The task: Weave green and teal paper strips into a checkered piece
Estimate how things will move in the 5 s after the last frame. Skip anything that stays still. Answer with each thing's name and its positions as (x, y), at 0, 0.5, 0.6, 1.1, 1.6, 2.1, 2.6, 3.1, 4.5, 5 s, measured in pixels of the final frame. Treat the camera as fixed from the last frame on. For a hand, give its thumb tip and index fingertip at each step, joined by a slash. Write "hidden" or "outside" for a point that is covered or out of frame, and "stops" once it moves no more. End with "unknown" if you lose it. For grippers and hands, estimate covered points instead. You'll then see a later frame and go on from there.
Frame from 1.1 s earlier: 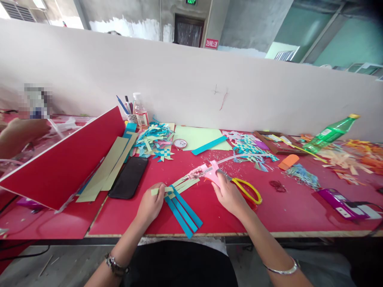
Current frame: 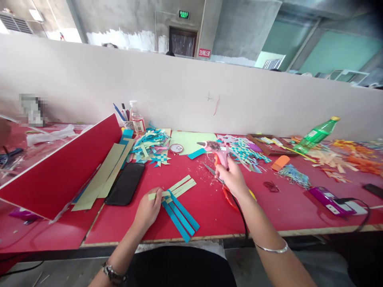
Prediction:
pink hot glue gun: (219, 151) (250, 109) (261, 98) (252, 104) (229, 123) (196, 179) (195, 179) (198, 177) hidden (234, 169)
left hand: (162, 190)/(161, 200) (162, 189)/(161, 201) (161, 189)/(161, 200) (161, 189)/(161, 201) (161, 190)/(161, 201) (160, 190)/(161, 201) (160, 190)/(162, 201) (161, 190)/(162, 201) (170, 195)/(166, 201) (164, 198)/(169, 196)
right hand: (216, 165)/(216, 164) (241, 120)/(237, 121) (247, 110)/(243, 112) (243, 114)/(241, 115) (222, 136)/(225, 134) (197, 191)/(200, 180) (202, 188)/(200, 181) (205, 186)/(201, 179) unknown

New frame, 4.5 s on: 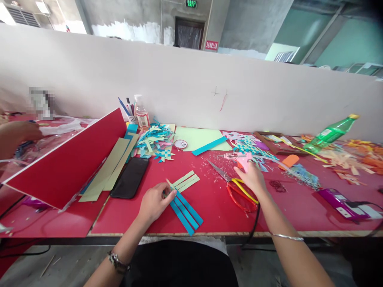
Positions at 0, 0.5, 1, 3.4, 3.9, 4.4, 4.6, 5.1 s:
green and teal woven paper piece: (178, 197) (178, 197) (178, 196) (185, 183) (186, 185) (179, 192) stops

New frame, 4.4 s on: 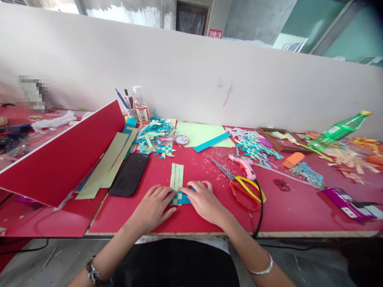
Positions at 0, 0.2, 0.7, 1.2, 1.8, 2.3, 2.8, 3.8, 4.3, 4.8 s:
pink hot glue gun: (245, 164) (245, 164) (245, 164) (245, 164) (245, 164) (248, 163) (244, 159) (202, 179) (206, 179) (212, 179)
left hand: (175, 207)/(179, 194) (175, 206)/(179, 194) (173, 204)/(178, 194) (179, 198)/(176, 195) (183, 194)/(179, 189) (178, 187)/(172, 194) (173, 187)/(171, 199) stops
right hand: (192, 195)/(179, 189) (192, 187)/(177, 183) (192, 177)/(187, 168) (191, 191)/(190, 187) (191, 184)/(189, 183) (243, 167)/(246, 166) (246, 169)/(247, 162) (203, 192)/(207, 180) (209, 190)/(210, 181) (216, 189)/(217, 179)

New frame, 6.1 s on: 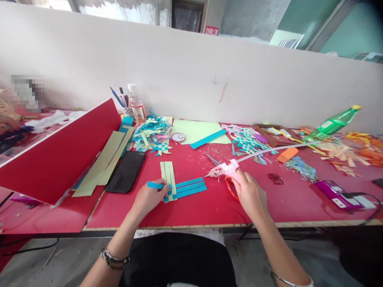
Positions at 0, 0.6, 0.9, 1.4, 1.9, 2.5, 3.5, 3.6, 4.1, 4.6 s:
pink hot glue gun: (229, 169) (236, 164) (239, 166) (239, 166) (239, 166) (239, 166) (238, 164) (238, 163) (207, 179) (203, 183)
left hand: (169, 184)/(165, 193) (169, 193)/(173, 190) (168, 194)/(173, 191) (168, 193)/(172, 189) (168, 194)/(172, 189) (171, 194)/(176, 189) (172, 189)/(168, 198) (170, 188)/(167, 198) (166, 186)/(166, 199) (166, 187)/(167, 198)
right hand: (235, 179)/(237, 172) (232, 168)/(234, 164) (182, 197)/(177, 185) (191, 195)/(188, 184) (203, 188)/(200, 180) (193, 191)/(189, 184) (240, 169)/(244, 170) (242, 169)/(245, 168) (207, 194)/(215, 179) (205, 198)/(209, 184)

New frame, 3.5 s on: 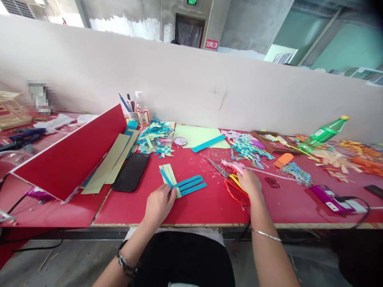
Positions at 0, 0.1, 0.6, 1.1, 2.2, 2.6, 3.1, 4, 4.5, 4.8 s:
pink hot glue gun: (237, 167) (237, 167) (207, 180) (204, 184) (204, 184) (212, 182) (219, 180) (230, 175) (245, 158) (234, 160)
right hand: (239, 172)/(242, 173) (241, 172)/(243, 171) (208, 194)/(215, 181) (206, 198)/(209, 185) (209, 196)/(209, 187) (218, 194)/(218, 184) (224, 192)/(225, 182) (238, 187)/(238, 177) (243, 163)/(249, 159) (231, 165)/(237, 163)

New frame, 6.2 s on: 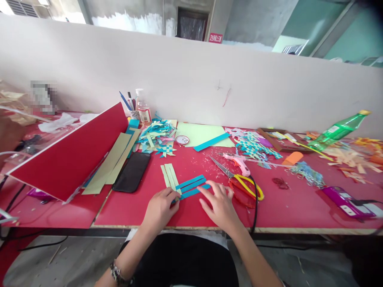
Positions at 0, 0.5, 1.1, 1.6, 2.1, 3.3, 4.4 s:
green and teal woven paper piece: (181, 187) (179, 184) (181, 175) (182, 165) (182, 165) (185, 161) (174, 146)
left hand: (176, 199)/(180, 199) (171, 194)/(167, 180) (170, 182)/(171, 167) (181, 163)/(180, 159) (186, 158)/(185, 160) (184, 161)/(183, 164) (176, 150)/(174, 148)
right hand: (204, 198)/(198, 189) (204, 191)/(203, 177) (181, 188)/(177, 166) (189, 162)/(185, 162) (189, 163)/(189, 168) (192, 162)/(192, 166) (240, 187)/(239, 184)

